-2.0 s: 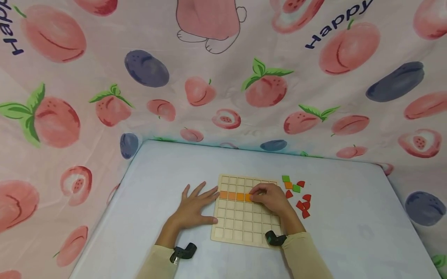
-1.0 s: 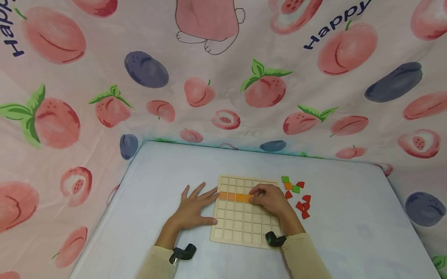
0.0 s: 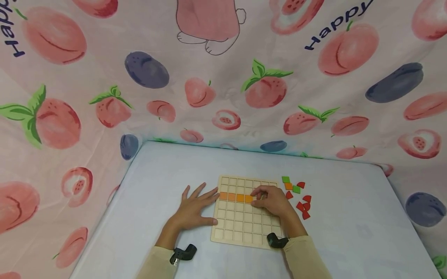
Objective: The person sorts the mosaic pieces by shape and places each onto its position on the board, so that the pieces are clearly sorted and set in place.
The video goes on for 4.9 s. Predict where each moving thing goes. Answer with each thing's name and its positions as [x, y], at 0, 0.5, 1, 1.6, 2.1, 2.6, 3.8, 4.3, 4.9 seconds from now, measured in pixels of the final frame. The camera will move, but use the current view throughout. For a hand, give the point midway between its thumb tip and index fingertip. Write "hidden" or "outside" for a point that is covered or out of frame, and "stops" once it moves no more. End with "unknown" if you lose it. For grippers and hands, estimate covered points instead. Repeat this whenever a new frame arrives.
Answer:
orange square tile: [288, 186] [288, 186] [288, 186] [288, 186] [288, 186] [288, 187] [282, 190] [274, 192] [263, 196]
right hand: [252, 199] [270, 190] [291, 183] [291, 185] [291, 186] [293, 186] [287, 187] [279, 190] [267, 193]

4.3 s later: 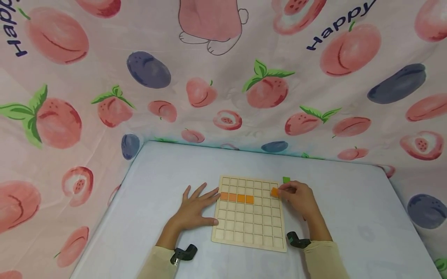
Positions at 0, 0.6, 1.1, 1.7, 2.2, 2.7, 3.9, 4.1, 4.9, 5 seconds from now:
orange square tile: [275, 192] [264, 197] [259, 199] stops
right hand: [280, 190] [268, 194] [264, 196] [262, 198] [262, 198] [261, 198] [262, 198] [262, 198] [268, 194] [272, 192]

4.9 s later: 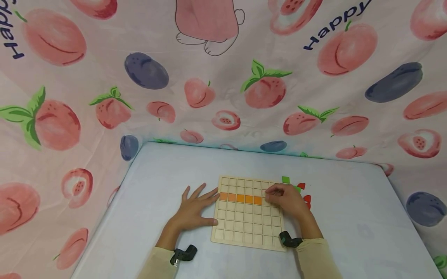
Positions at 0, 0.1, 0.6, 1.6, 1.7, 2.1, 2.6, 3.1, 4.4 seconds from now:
green square tile: [286, 180] [286, 180] [286, 180] [287, 182] [286, 182] [288, 184] [289, 187] [280, 194] [266, 201]
right hand: [267, 194] [271, 191] [288, 180] [287, 182] [287, 182] [288, 184] [288, 186] [279, 192] [268, 199]

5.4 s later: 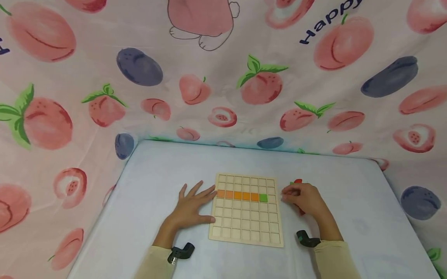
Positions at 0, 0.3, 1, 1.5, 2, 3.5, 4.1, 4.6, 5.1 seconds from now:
green square tile: [292, 184] [292, 184] [293, 186] [293, 187] [293, 187] [279, 195] [276, 196] [273, 198] [272, 198]
right hand: [283, 194] [293, 188] [294, 186] [293, 188] [292, 188] [277, 196] [275, 197] [272, 199] [272, 199]

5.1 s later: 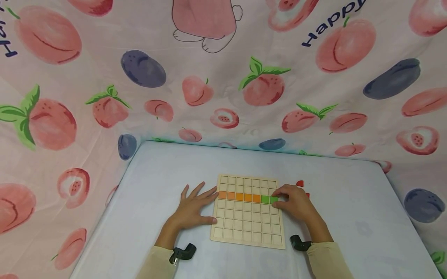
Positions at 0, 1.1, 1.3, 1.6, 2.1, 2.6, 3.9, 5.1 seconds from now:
red quarter-circle tile: [299, 205] [299, 205] [299, 205] [299, 205] [299, 205] [299, 205] [297, 204] [268, 197]
right hand: [273, 201] [277, 199] [277, 200] [279, 198] [300, 190] [306, 198] [298, 204] [266, 198]

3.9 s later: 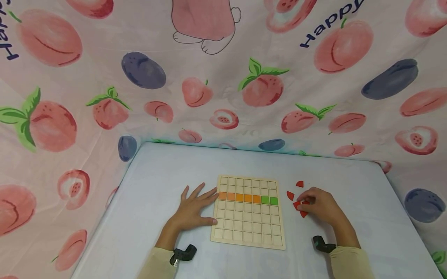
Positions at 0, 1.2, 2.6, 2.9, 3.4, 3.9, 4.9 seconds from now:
red quarter-circle tile: [297, 205] [268, 198] [228, 201] [225, 203] [223, 203] stops
right hand: [298, 204] [266, 199] [230, 198] [227, 200] [225, 200] stops

